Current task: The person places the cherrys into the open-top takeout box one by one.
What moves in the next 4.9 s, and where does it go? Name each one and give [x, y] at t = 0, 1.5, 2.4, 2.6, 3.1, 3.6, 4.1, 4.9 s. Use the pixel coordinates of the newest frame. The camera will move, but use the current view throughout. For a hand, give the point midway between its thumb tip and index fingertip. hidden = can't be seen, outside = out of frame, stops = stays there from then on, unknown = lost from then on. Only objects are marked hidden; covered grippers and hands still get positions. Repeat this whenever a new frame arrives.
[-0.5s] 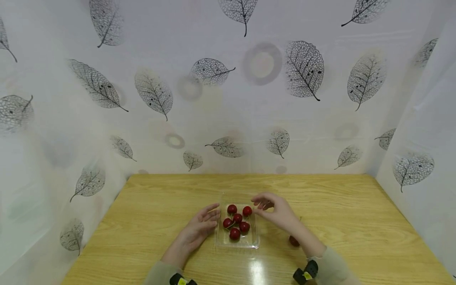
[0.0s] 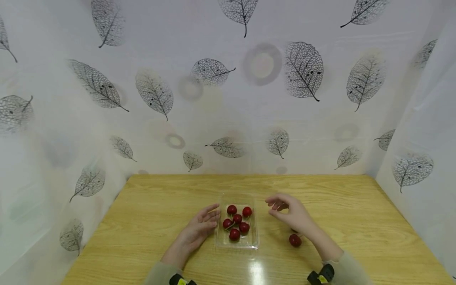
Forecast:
red cherry with dark patch: [297, 225] [297, 225] [298, 225] [298, 225] [298, 224] [298, 223] [294, 220] [283, 210]
right hand: [268, 207] [296, 215] [295, 224] [294, 225] [294, 225] [294, 224] [291, 221] [280, 210]

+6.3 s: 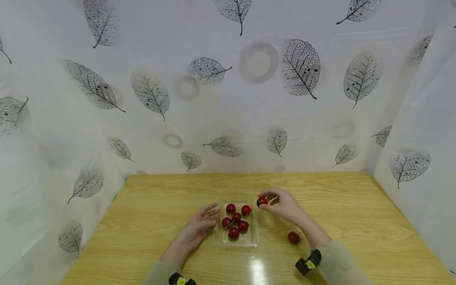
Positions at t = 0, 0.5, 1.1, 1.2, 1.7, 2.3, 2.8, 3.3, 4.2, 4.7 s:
red cherry with dark patch: [262, 203] [255, 201] [245, 202] [243, 202] [241, 204] [239, 206] stops
right hand: [258, 201] [252, 201] [242, 201] [241, 201] [238, 204] [236, 208] [237, 206] [238, 203] [250, 201] [259, 202]

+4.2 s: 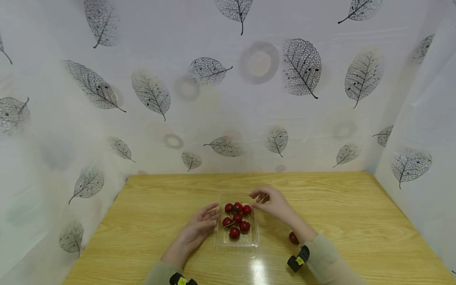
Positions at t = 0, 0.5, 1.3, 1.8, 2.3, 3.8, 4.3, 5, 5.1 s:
right hand: [251, 201] [259, 202] [270, 206] [277, 212] [286, 218] [291, 240] [291, 240] [290, 236] [290, 235]

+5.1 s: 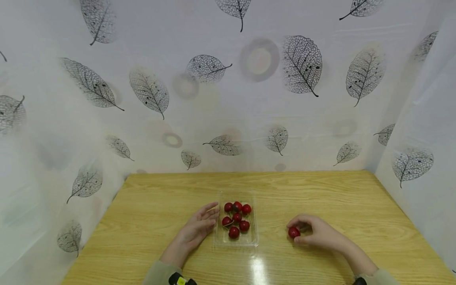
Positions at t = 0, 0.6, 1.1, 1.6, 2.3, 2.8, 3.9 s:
red cherry: [294, 232] [288, 225] [279, 217] [269, 211] [257, 205] [249, 205] [233, 208]
right hand: [290, 235] [284, 227] [275, 220] [266, 213] [254, 207] [245, 207] [230, 211]

